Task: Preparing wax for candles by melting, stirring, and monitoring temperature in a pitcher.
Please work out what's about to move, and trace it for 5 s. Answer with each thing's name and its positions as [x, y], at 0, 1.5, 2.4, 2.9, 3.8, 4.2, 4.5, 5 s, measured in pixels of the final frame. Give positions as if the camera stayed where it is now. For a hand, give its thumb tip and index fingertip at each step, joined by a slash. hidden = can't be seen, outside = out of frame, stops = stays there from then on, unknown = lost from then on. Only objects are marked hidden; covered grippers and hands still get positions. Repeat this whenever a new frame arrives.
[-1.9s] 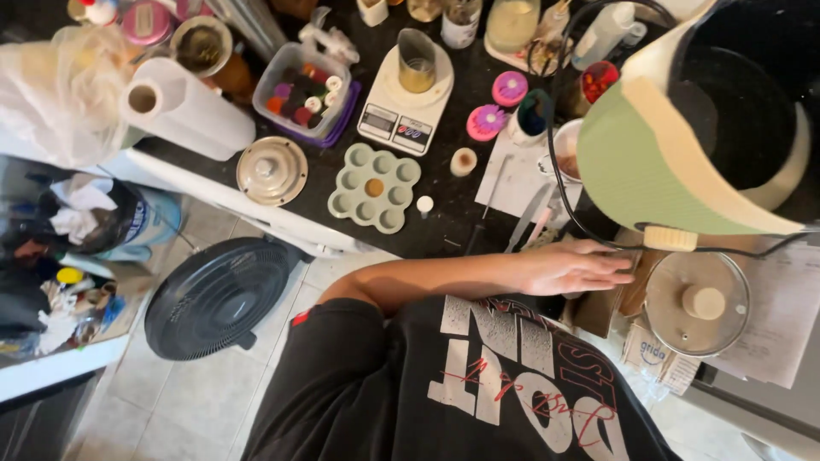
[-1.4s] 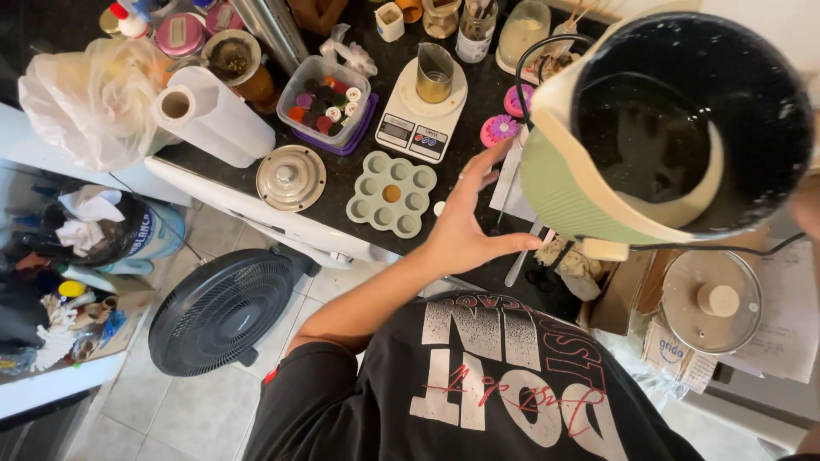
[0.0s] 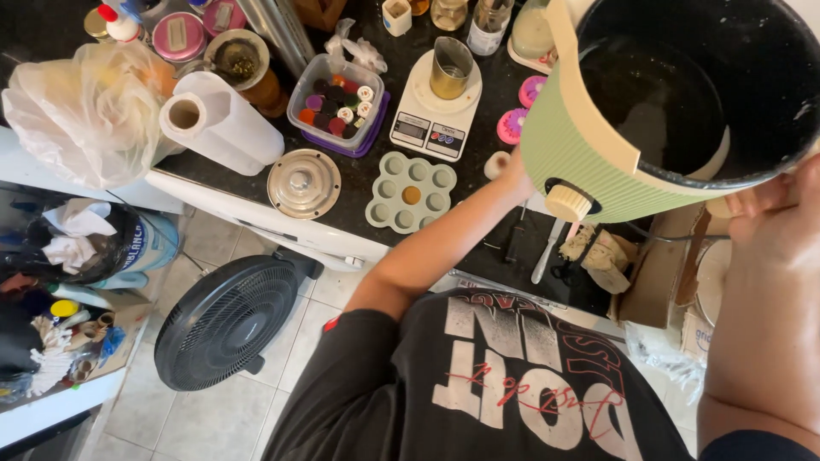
green electric melting pot: [666, 109] [534, 91] [526, 84] [523, 80] stops
black power cord: [566, 243] [622, 209] [632, 199] stops
left hand: [544, 132]/[559, 118] [616, 206]/[635, 205] [627, 197]/[642, 197] [631, 198]/[644, 195] stops
right hand: [814, 159]/[779, 183] [585, 65]/[611, 96] [570, 36]/[587, 62] [565, 30]/[595, 60] [565, 25]/[593, 57] [565, 28]/[596, 58] stops

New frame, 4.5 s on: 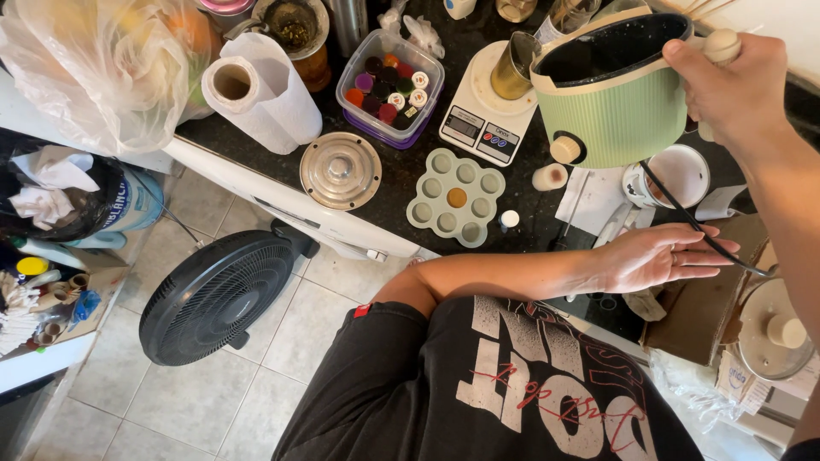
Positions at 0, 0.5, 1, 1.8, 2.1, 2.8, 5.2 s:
green electric melting pot: [611, 90] [612, 88] [618, 83] [642, 83] [645, 83] [769, 125] [777, 148]
black power cord: [705, 236] [704, 236] [699, 233] [683, 227] [680, 225] [666, 230] hidden
left hand: [699, 235]/[716, 236] [699, 234]/[716, 235] [698, 234]/[713, 234] [689, 233]/[707, 233] [689, 232]/[706, 233] [700, 213]/[693, 219] unknown
right hand: [671, 44]/[704, 81] [675, 44]/[708, 80] [692, 51]/[706, 104] [728, 80]/[731, 129] [735, 80]/[734, 126] outside [806, 183]/[793, 187]

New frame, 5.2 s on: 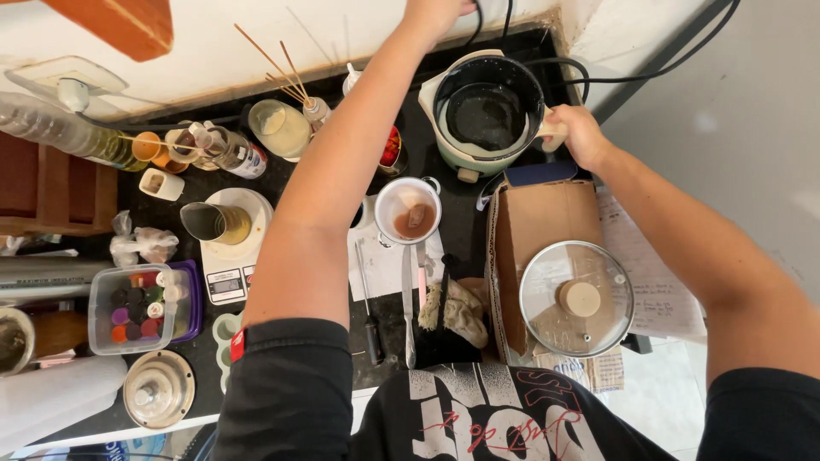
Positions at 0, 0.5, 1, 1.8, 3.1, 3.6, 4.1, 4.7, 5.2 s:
glass pot lid with cream knob: [578, 298] [578, 298] [580, 284] [500, 102] [511, 110] stops
small metal pouring pitcher: [217, 224] [217, 224] [217, 224] [217, 224] [217, 224] [217, 224] [217, 224] [217, 224] [239, 210]
black power cord: hidden [458, 4] [609, 79] [647, 81] [705, 52] [704, 56] [646, 143] [471, 55] hidden
right hand: [543, 118]/[540, 126] [570, 241]/[595, 224] [573, 288]/[601, 270] [500, 104]/[520, 80] outside outside [663, 60]/[670, 62] [500, 111]/[514, 112] [244, 235]/[259, 180]

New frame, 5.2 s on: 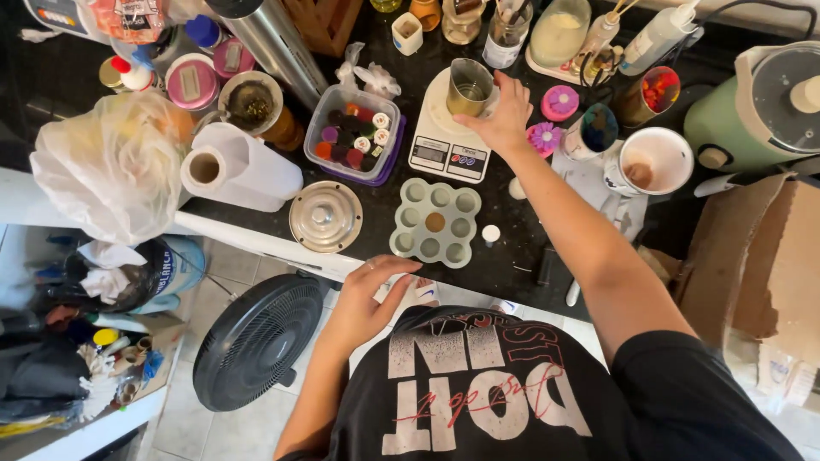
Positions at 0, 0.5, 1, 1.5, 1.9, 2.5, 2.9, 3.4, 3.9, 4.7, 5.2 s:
small metal pouring pitcher: [470, 90] [480, 138] [524, 192] [558, 212] [559, 229] [571, 233] [571, 220] [575, 231] [592, 214] [561, 237] [569, 221]
left hand: [409, 279]/[419, 267] [416, 266]/[427, 257] [452, 275]/[464, 267] [471, 282]/[484, 275] [478, 286]/[490, 278] [472, 287]/[483, 280] [468, 290]/[478, 284] [461, 288]/[473, 280] [465, 286]/[478, 280] stops
right hand: [454, 116]/[496, 71] [466, 155]/[490, 117] [504, 214]/[530, 168] [533, 230]/[565, 192] [540, 239]/[571, 201] [554, 243]/[584, 211] [550, 236]/[585, 209] [553, 241]/[585, 212] [563, 226]/[609, 192] [547, 245]/[573, 212] [559, 235]/[593, 206]

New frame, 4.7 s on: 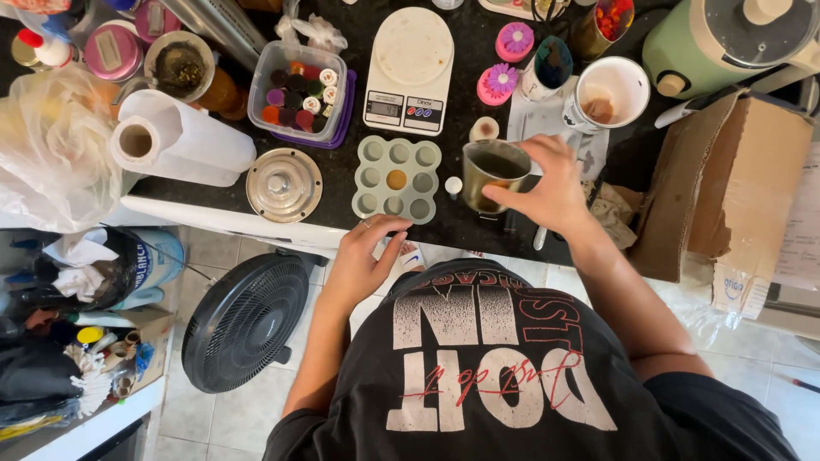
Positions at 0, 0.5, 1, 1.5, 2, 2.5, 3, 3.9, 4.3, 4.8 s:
small metal pouring pitcher: [495, 175] [503, 158] [512, 158] [513, 160] [532, 166] [519, 167] [511, 150] [508, 158] [501, 163] [509, 187]
left hand: [402, 234]/[413, 225] [406, 235]/[415, 226] [409, 235]/[418, 228] [421, 214]/[432, 203] [452, 186]/[457, 176] [444, 190]/[450, 163] [428, 230]/[430, 219] [435, 235]/[440, 227] [438, 234]/[444, 227] [446, 231]/[452, 224]
right hand: [484, 186]/[507, 149] [498, 176]/[529, 141] [504, 173]/[535, 145] [503, 176]/[533, 146] [522, 179]/[554, 155] [509, 182]/[544, 155] [497, 172]/[534, 138] [498, 174]/[533, 134] [494, 179]/[531, 137] [499, 207]/[535, 155]

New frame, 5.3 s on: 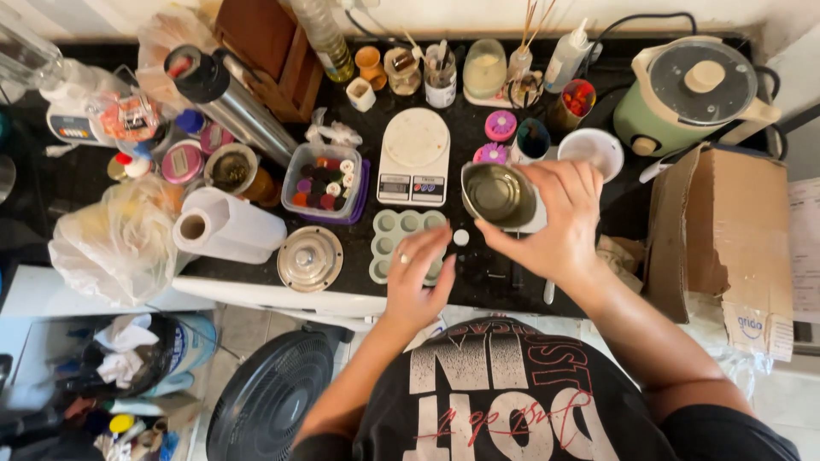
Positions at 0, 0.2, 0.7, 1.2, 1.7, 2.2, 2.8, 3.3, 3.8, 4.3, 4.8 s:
small metal pouring pitcher: [497, 195] [484, 183] [469, 183] [471, 207] [461, 216] [459, 216] [452, 216] [449, 216] [460, 217] [475, 224] [448, 219]
black digital probe thermometer: [518, 275] [518, 275] [518, 267] [519, 260] [519, 254] [606, 256] [588, 245] [558, 233] [550, 263] [565, 254] [520, 268]
left hand: [453, 256]/[451, 233] [468, 242]/[453, 201] [462, 240]/[436, 196] [487, 225]/[449, 199] [477, 228]/[445, 205] [477, 227]/[441, 206] [481, 236]/[441, 210] [478, 228]/[441, 208] [486, 230]/[451, 210] [500, 234]/[467, 217] [468, 232]/[437, 213]
right hand: [482, 216]/[517, 171] [460, 203]/[506, 158] [449, 210]/[496, 161] [498, 250]/[498, 208] [508, 269]/[528, 262] [600, 261]/[617, 255] [573, 256]/[582, 239] [548, 244]/[542, 224] [530, 260]/[526, 237] [545, 262]/[541, 242] [508, 266]/[503, 249]

